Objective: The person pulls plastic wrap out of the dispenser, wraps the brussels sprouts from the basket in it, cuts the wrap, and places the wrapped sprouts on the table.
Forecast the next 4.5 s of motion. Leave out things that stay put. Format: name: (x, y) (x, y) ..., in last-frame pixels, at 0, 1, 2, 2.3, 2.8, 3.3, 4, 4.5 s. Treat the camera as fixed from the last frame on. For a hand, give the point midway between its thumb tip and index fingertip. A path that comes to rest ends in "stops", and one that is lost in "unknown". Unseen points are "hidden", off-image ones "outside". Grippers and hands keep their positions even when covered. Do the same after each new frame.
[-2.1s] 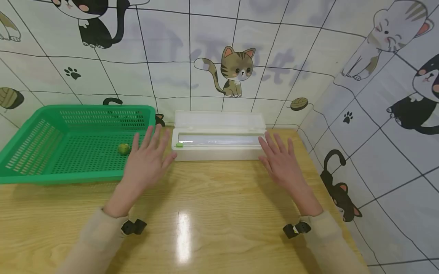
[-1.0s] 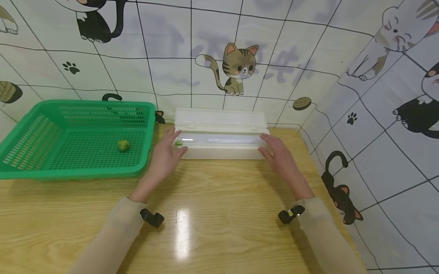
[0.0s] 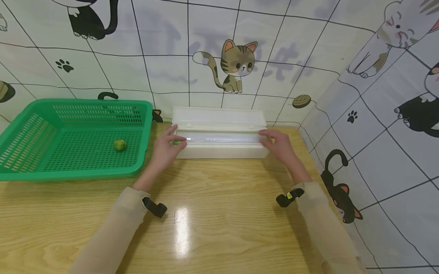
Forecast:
left hand: (187, 142) (188, 141) (188, 138) (188, 138) (189, 141) (190, 138) (189, 133) (191, 126)
right hand: (263, 137) (260, 139) (263, 127) (263, 125) (262, 124) stops

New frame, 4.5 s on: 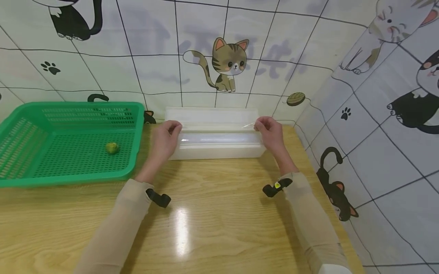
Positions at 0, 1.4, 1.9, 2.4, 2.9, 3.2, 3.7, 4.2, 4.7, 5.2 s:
clear plastic wrap: (217, 134) (218, 129) (219, 129) (221, 127) (223, 126) (223, 126) (224, 127) (226, 130) (227, 139) (229, 158)
left hand: (183, 127) (182, 114) (183, 109) (183, 105) (182, 101) (181, 100) (179, 99) (176, 105) (178, 128) (182, 170)
right hand: (259, 122) (267, 114) (273, 110) (278, 109) (284, 106) (289, 105) (295, 106) (302, 110) (307, 127) (304, 163)

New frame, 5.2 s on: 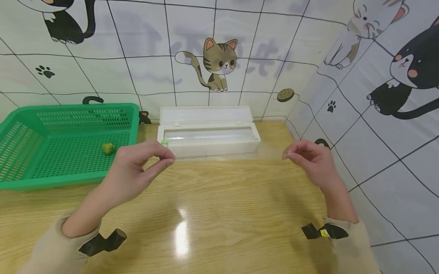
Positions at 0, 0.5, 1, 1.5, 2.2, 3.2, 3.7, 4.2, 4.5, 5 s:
clear plastic wrap: (220, 150) (219, 160) (219, 166) (216, 169) (215, 171) stops
left hand: (176, 162) (177, 184) (181, 198) (185, 198) (187, 197) (180, 196) (164, 166) (123, 132) (114, 131) (110, 138)
right hand: (292, 154) (288, 171) (280, 183) (268, 189) (259, 191) (263, 188) (257, 181) (259, 185) (259, 191) (258, 192)

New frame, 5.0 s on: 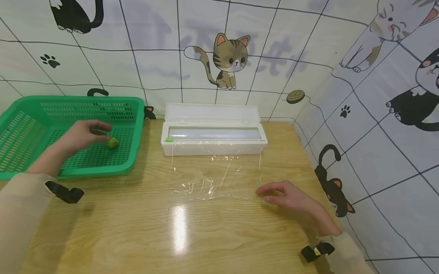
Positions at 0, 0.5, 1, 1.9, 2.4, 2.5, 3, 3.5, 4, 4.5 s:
brussels sprout: (112, 143) (112, 143) (111, 142) (110, 131) (128, 128) (137, 132) (167, 143) (192, 158) (217, 173) (219, 178)
left hand: (114, 132) (116, 141) (113, 141) (114, 130) (130, 128) (138, 131) (168, 144) (195, 160) (220, 174) (222, 178)

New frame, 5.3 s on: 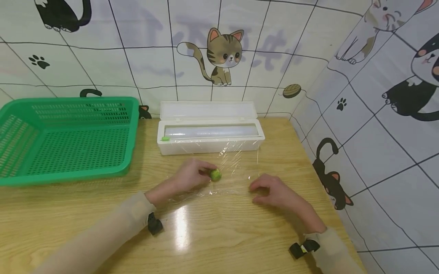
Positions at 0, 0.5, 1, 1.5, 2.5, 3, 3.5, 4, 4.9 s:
left hand: (215, 175) (191, 195) (187, 199) (184, 198) (183, 190) (179, 173) (178, 167) stops
right hand: (254, 197) (256, 195) (256, 190) (258, 181) (260, 173) (257, 165) (255, 162) (253, 164) (260, 162)

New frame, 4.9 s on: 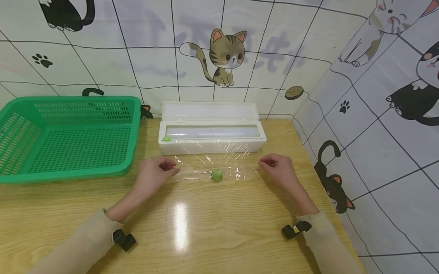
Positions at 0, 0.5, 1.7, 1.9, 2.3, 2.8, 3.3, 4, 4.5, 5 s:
brussels sprout: (217, 175) (217, 175) (216, 171) (216, 170) (216, 168) (214, 166) (215, 164) (216, 162) stops
clear plastic wrap: (216, 163) (216, 163) (215, 159) (215, 159) (215, 158) (214, 156) (215, 156) stops
left hand: (181, 169) (211, 176) (216, 171) (216, 170) (217, 168) (214, 167) (214, 166) (215, 164) (216, 160) (212, 161)
right hand: (261, 163) (233, 177) (221, 171) (221, 171) (222, 170) (221, 167) (219, 165) (219, 163) (219, 159) (220, 159)

